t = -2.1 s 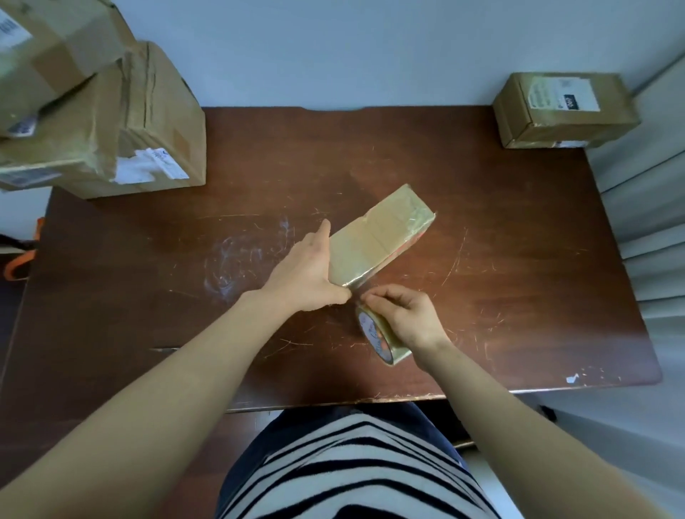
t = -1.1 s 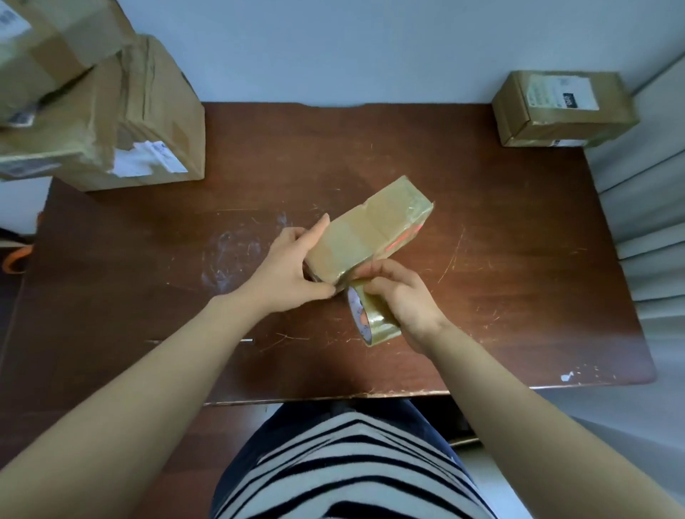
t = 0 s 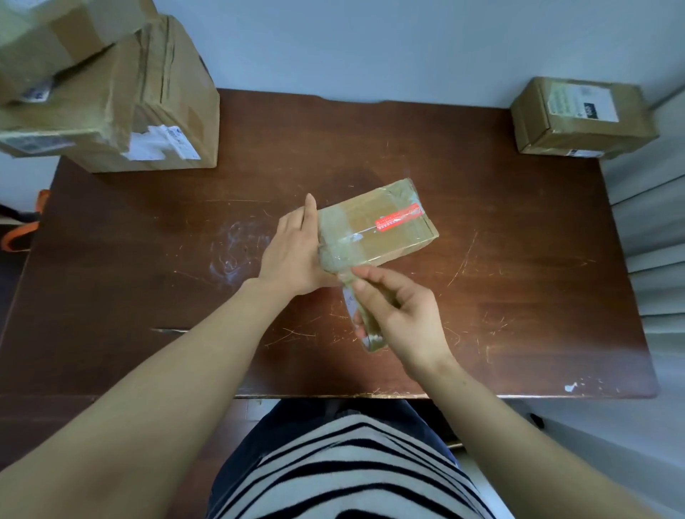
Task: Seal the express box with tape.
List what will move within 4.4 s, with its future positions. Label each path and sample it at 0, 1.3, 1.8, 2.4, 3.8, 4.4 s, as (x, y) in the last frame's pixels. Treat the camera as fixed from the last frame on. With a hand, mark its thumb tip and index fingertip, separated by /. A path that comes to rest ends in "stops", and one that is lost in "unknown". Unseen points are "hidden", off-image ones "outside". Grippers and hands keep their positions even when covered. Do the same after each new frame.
small cardboard box with red sticker: (369, 229) (369, 230) (381, 250) (378, 224) (369, 220) (365, 224)
roll of clear packing tape: (365, 316) (361, 323) (378, 321) (362, 285) (361, 294) (357, 294)
left hand: (350, 279)/(310, 191) (370, 264)/(354, 199) (374, 247)/(363, 230) (336, 274)/(326, 209) (367, 218)/(341, 176) (142, 231)/(175, 243)
right hand: (355, 283)/(349, 273) (358, 304)/(343, 292) (362, 294)/(351, 275) (336, 247)/(336, 252) (374, 281)/(359, 279) (230, 337)/(233, 314)

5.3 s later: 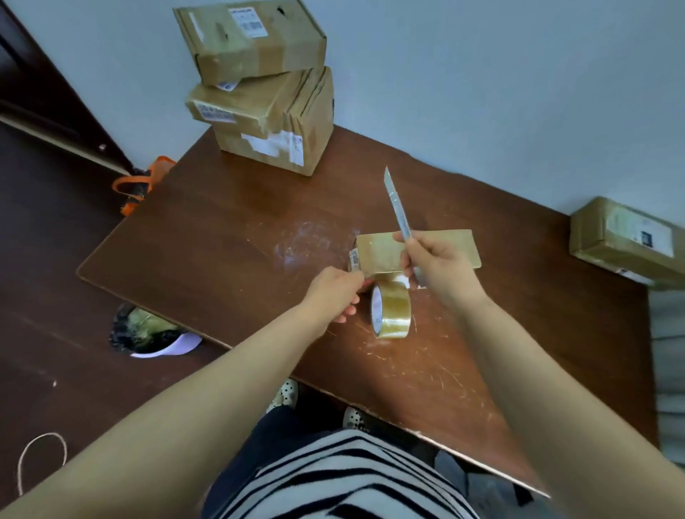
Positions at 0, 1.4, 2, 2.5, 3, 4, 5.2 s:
roll of clear packing tape: (391, 309) (406, 328) (407, 326) (409, 322) (405, 325) (397, 330) (392, 330)
slim silver utility knife: (402, 223) (393, 234) (435, 268) (424, 284) (443, 332) (457, 322) (457, 322)
left hand: (357, 277)/(360, 288) (393, 291)/(396, 295) (393, 289)/(396, 292) (390, 287)/(394, 289) (389, 289)/(393, 290) (381, 295)/(385, 299) (372, 298)/(378, 301)
right hand: (409, 241)/(393, 245) (393, 220)/(391, 239) (435, 259)/(444, 268) (460, 274)/(457, 287) (441, 331)/(445, 335) (385, 272)/(369, 237) (389, 280)/(375, 227)

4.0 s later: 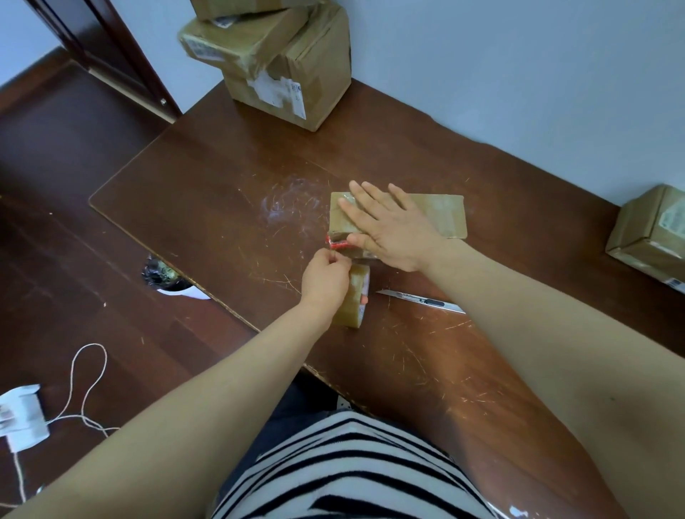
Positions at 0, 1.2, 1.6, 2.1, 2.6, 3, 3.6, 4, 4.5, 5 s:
small cardboard box with red sticker: (398, 223) (399, 222) (380, 210) (353, 236) (355, 234) (355, 234) (355, 234) (355, 234) (355, 234) (359, 238)
roll of clear packing tape: (351, 296) (343, 295) (311, 280) (267, 276) (323, 260) (382, 237) (410, 274) (405, 269) stops
left hand: (342, 258)/(345, 263) (330, 259)/(334, 263) (294, 246)/(296, 250) (244, 243)/(246, 247) (307, 219)/(310, 227) (383, 190)/(380, 196) (408, 183)/(403, 194) (402, 185)/(395, 193) (395, 199)/(379, 198) (390, 203)/(373, 197)
right hand: (351, 234)/(343, 196) (360, 246)/(351, 186) (374, 231)/(337, 178) (347, 287)/(339, 241) (382, 260)/(369, 249) (375, 248)/(372, 257) (420, 256)/(411, 282) (415, 249)/(403, 270) (414, 247)/(404, 269) (412, 246)/(405, 264)

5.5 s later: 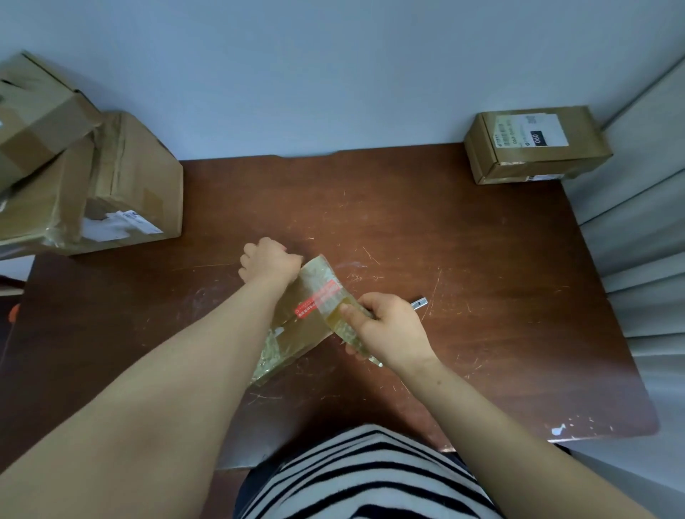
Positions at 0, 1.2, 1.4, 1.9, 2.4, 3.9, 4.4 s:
small cardboard box with red sticker: (291, 317) (280, 324) (247, 309) (241, 307) (237, 315) (241, 318) (230, 326)
roll of clear packing tape: (355, 332) (353, 328) (317, 319) (329, 342) (360, 380) (322, 345) (322, 341)
left hand: (295, 254)/(278, 251) (320, 367)/(303, 282) (281, 334)/(266, 262) (302, 307)/(284, 251) (314, 249)/(266, 227) (281, 312)/(251, 249) (319, 258)/(291, 217)
right hand: (344, 305)/(351, 327) (337, 295)/(341, 322) (296, 281)/(307, 311) (316, 317)/(334, 345) (331, 340)/(342, 371) (307, 317)/(304, 343) (306, 314)/(304, 330)

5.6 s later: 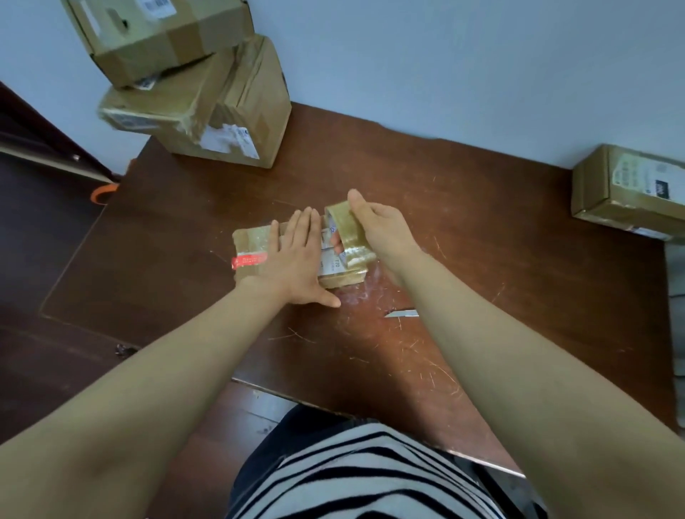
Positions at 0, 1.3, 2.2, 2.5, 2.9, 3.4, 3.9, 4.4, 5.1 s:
small cardboard box with red sticker: (301, 256) (297, 259) (291, 281) (284, 252) (291, 247) (283, 251) (287, 245) (286, 257) (286, 255)
roll of clear packing tape: (350, 235) (362, 321) (374, 298) (345, 225) (364, 303) (360, 297) (359, 294) (335, 239) (354, 333)
left hand: (341, 298)/(312, 209) (384, 242)/(360, 198) (331, 284)/(325, 242) (338, 271)/(323, 204) (339, 253)/(313, 187) (380, 229)/(364, 181) (320, 268)/(312, 194) (321, 304)/(311, 212) (322, 284)/(301, 204)
right hand: (347, 190)/(336, 229) (354, 311)/(347, 315) (368, 286)/(355, 288) (338, 179)/(326, 216) (353, 269)/(349, 296) (348, 265)/(344, 289) (357, 286)/(346, 290) (330, 203)/(318, 232) (344, 305)/(337, 320)

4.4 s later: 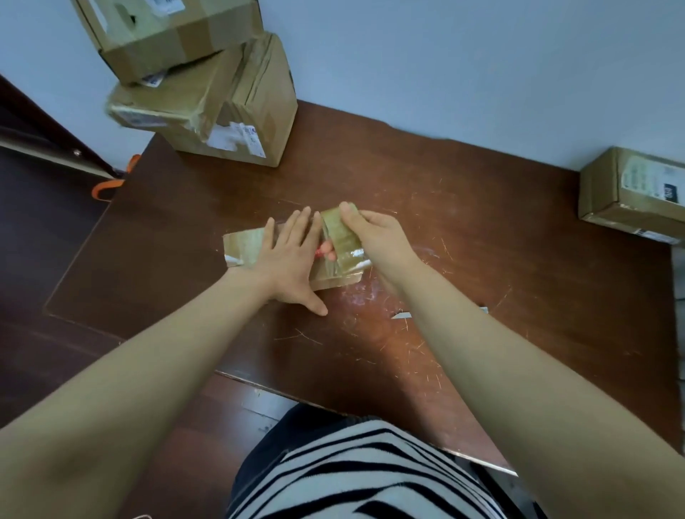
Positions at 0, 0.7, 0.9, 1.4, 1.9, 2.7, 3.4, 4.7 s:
roll of clear packing tape: (345, 241) (361, 335) (363, 332) (363, 330) (365, 329) (366, 330) (370, 327) (358, 323)
slim silver utility knife: (405, 315) (405, 315) (405, 315) (405, 315) (405, 315) (405, 315) (405, 315) (375, 281)
left hand: (328, 305)/(319, 212) (328, 285)/(308, 204) (369, 218)/(332, 174) (360, 232)/(337, 192) (370, 240)/(350, 207) (384, 257)/(374, 236) (363, 301)/(358, 297) (337, 292)/(342, 298)
right hand: (341, 205)/(327, 233) (351, 307)/(344, 321) (349, 299)/(346, 315) (352, 296)/(344, 316) (351, 293)/(346, 312) (351, 293)/(344, 312) (425, 315)/(418, 294) (392, 273)/(389, 282)

